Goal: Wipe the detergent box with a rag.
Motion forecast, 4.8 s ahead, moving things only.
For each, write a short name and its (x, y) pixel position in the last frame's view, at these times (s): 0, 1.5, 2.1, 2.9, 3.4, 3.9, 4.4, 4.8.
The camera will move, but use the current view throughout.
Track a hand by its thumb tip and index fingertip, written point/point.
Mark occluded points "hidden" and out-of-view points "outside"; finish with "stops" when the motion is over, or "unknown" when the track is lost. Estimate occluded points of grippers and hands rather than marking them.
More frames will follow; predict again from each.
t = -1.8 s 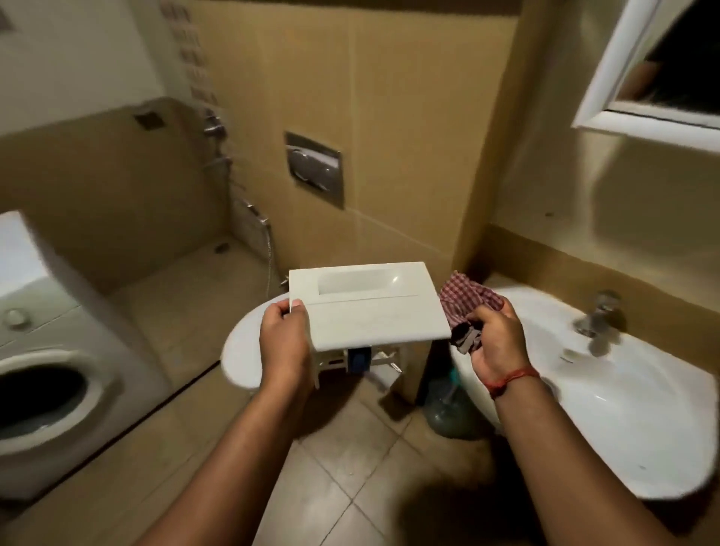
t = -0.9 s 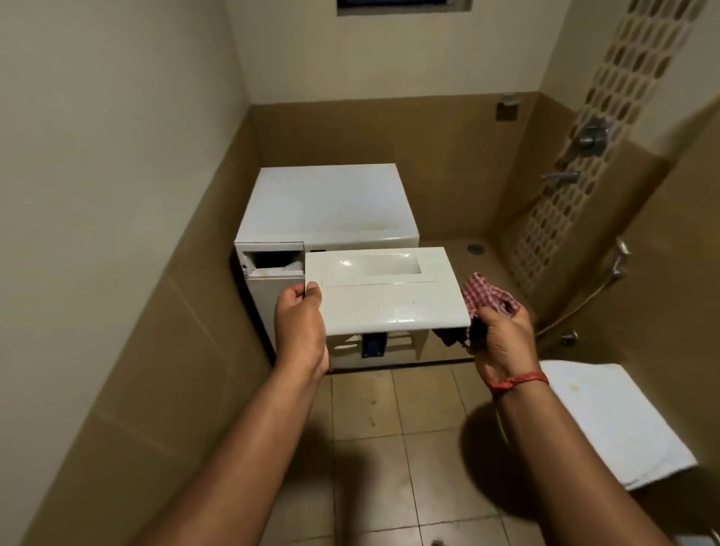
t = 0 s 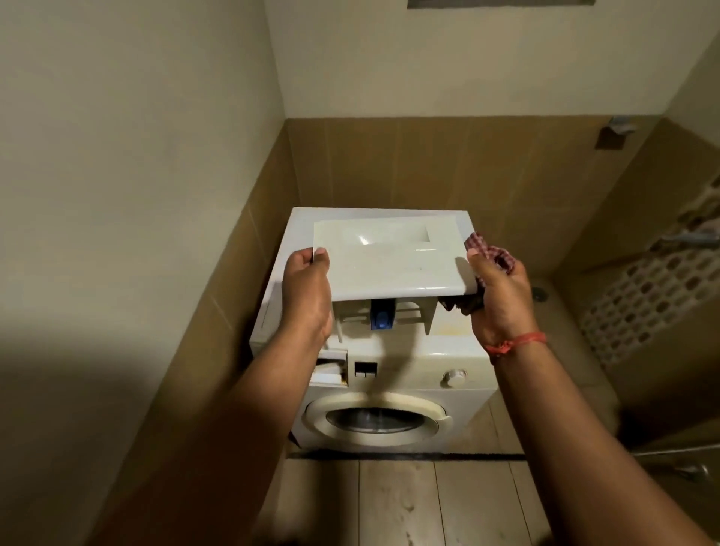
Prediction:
white detergent drawer with blue insert: (388, 272) (374, 269) (379, 268) (396, 256) (400, 256) (378, 268) (373, 268) (382, 270)
red checkered rag: (481, 268) (399, 261) (421, 261) (374, 262) (367, 277) (400, 273) (386, 263) (407, 232)
left hand: (324, 249)/(325, 249) (326, 245)/(334, 258) (326, 247)/(335, 253) (327, 242)/(335, 255) stops
right hand: (468, 249)/(476, 251) (411, 271)/(395, 255) (435, 273)/(416, 260) (373, 283)/(353, 286) (376, 279)/(358, 284) (408, 277)/(389, 281) (393, 266)/(376, 263) (415, 237)/(404, 235)

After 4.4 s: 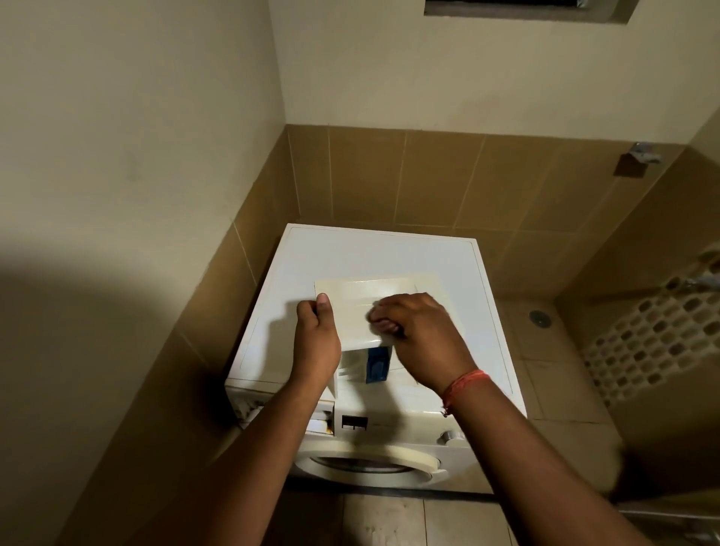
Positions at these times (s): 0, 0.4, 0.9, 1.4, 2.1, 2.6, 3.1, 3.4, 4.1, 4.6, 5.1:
white detergent drawer with blue insert: (369, 324) (379, 327) (373, 329) (372, 329) (367, 332) (396, 317) (370, 341) (395, 319) (387, 317) (391, 331) (396, 327)
red checkered rag: (385, 323) (410, 279) (392, 275) (390, 288) (361, 298) (310, 287) (349, 309) (355, 320) (399, 321) (429, 327) (468, 334)
left hand: (321, 295)/(328, 310) (322, 296)/(328, 311) (323, 298)/(329, 313) (319, 298)/(326, 314) (320, 300)/(327, 314) (315, 305)/(325, 317) (315, 312)/(327, 314) (309, 310)/(341, 327) (313, 308)/(353, 312) (325, 308)/(350, 309) (352, 319)/(348, 309)
right hand: (392, 328)/(373, 322) (420, 286)/(407, 280) (402, 281)/(388, 276) (400, 291)/(385, 291) (366, 298)/(363, 301) (321, 303)/(308, 289) (363, 314)/(337, 308) (354, 350)/(332, 353) (407, 355)/(377, 340) (442, 359)/(409, 346) (474, 372)/(443, 355)

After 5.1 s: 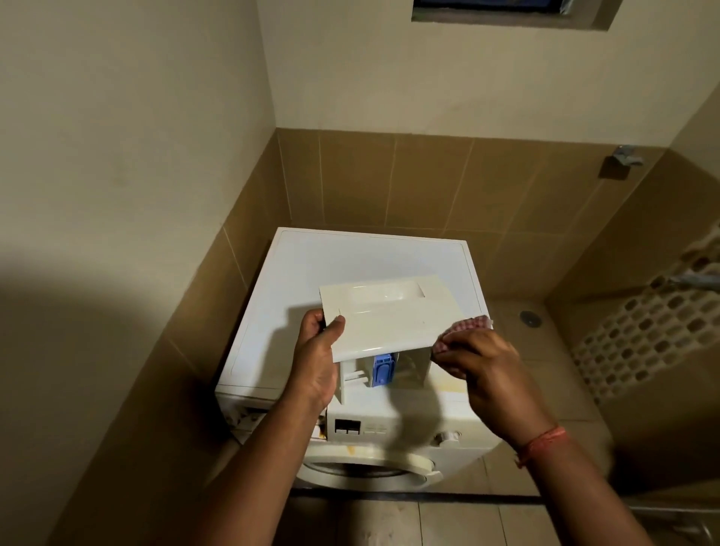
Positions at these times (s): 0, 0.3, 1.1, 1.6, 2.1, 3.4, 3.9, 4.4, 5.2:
white detergent drawer with blue insert: (388, 329) (391, 322) (391, 332) (389, 339) (389, 338) (387, 344) (396, 334) (424, 329) (401, 323)
red checkered rag: (459, 334) (396, 339) (430, 324) (395, 301) (401, 302) (362, 304) (395, 313) (343, 309) (425, 331)
left hand: (343, 321)/(339, 312) (344, 321)/(342, 312) (345, 325)/(344, 316) (351, 329)/(348, 319) (350, 331)/(347, 322) (355, 329)/(350, 324) (357, 331)/(355, 323) (341, 315)/(354, 316) (353, 314)/(359, 315)
right hand: (466, 372)/(435, 356) (397, 369)/(374, 364) (444, 342)/(425, 321) (407, 313)/(391, 304) (409, 307)/(396, 305) (376, 318)/(356, 306) (414, 323)/(389, 311) (347, 324)/(334, 316) (434, 372)/(402, 347)

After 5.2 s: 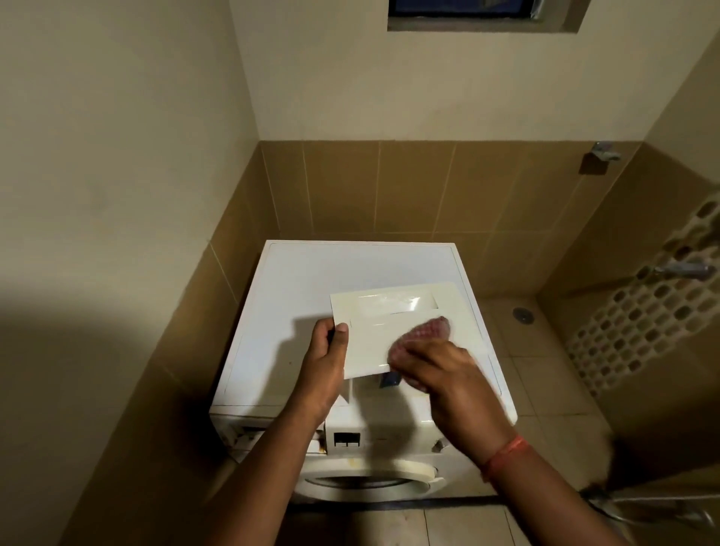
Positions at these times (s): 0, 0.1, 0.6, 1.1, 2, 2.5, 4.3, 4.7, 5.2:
white detergent drawer with blue insert: (394, 332) (400, 336) (399, 340) (397, 345) (404, 341) (407, 330) (373, 344) (365, 342) (355, 337)
red checkered rag: (419, 339) (464, 337) (445, 334) (402, 313) (443, 298) (376, 364) (483, 424) (422, 406) (336, 364)
left hand: (345, 326)/(351, 326) (345, 329)/(352, 328) (347, 330)/(353, 331) (346, 332)/(351, 335) (347, 330)/(351, 335) (347, 325)/(347, 338) (343, 370)/(339, 384) (318, 378)/(316, 398) (331, 324)/(323, 315)
right hand: (429, 379)/(396, 356) (472, 368)/(445, 342) (453, 345)/(434, 332) (413, 319)/(397, 316) (456, 305)/(437, 291) (401, 379)/(367, 371) (490, 426)/(469, 404) (425, 407)/(407, 387) (340, 369)/(330, 359)

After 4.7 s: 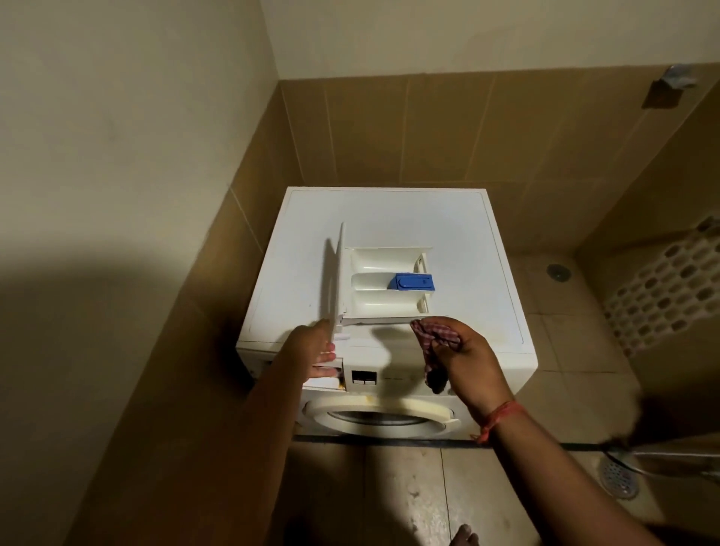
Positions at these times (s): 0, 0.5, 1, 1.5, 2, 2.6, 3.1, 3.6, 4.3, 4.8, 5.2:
red checkered rag: (435, 346) (353, 305) (383, 310) (459, 315) (454, 335) (386, 330) (371, 333) (352, 330) (343, 334) (354, 278) (358, 260)
left hand: (335, 318)/(334, 337) (348, 266)/(341, 258) (347, 271)/(340, 257) (347, 271)/(340, 260) (343, 268)/(337, 259) (347, 268)/(341, 259) (348, 268)/(342, 260) (347, 268)/(340, 259) (344, 264)/(338, 258) (341, 261)/(339, 262) (341, 265)/(342, 273)
right hand: (439, 347)/(422, 327) (356, 310)/(347, 300) (389, 327)/(376, 308) (461, 318)/(476, 305) (451, 347)/(468, 338) (392, 341)/(400, 323) (378, 338)/(383, 321) (357, 335)/(362, 325) (344, 341)/(343, 319) (352, 278)/(342, 276) (356, 258)/(351, 270)

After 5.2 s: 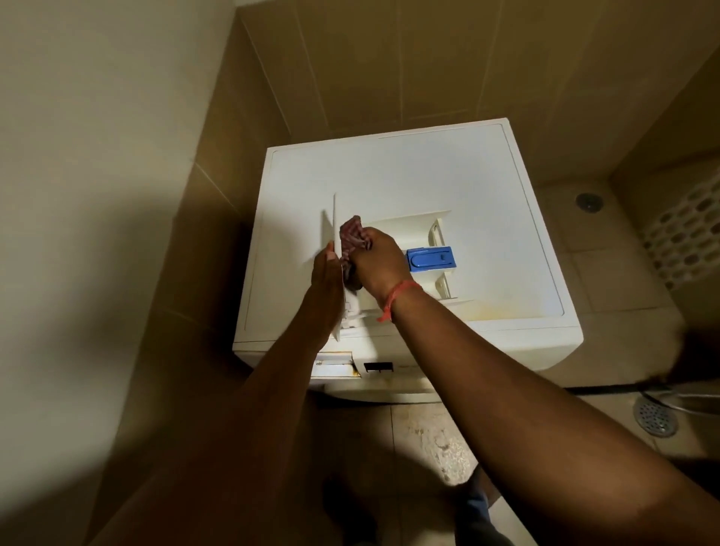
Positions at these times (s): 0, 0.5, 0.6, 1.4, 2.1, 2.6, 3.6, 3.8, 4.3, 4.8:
white detergent drawer with blue insert: (396, 253) (394, 258) (392, 259) (394, 256) (391, 270) (391, 269) (396, 266) (391, 267) (399, 265) (398, 265)
red checkered rag: (353, 241) (353, 272) (355, 285) (348, 273) (367, 312) (370, 309) (408, 303) (383, 304) (410, 298) (388, 302)
left hand: (334, 248)/(338, 253) (330, 251)/(338, 244) (324, 253)/(334, 244) (312, 255)/(334, 245) (343, 274)/(323, 215) (342, 270)/(324, 209) (348, 266)/(327, 209) stops
right hand: (351, 239)/(346, 255) (357, 270)/(347, 279) (362, 289)/(345, 292) (353, 282)/(333, 272) (396, 319)/(363, 299) (393, 317)/(367, 314) (426, 302)/(408, 304) (412, 313)/(374, 310) (429, 305)/(415, 299) (410, 311)/(390, 309)

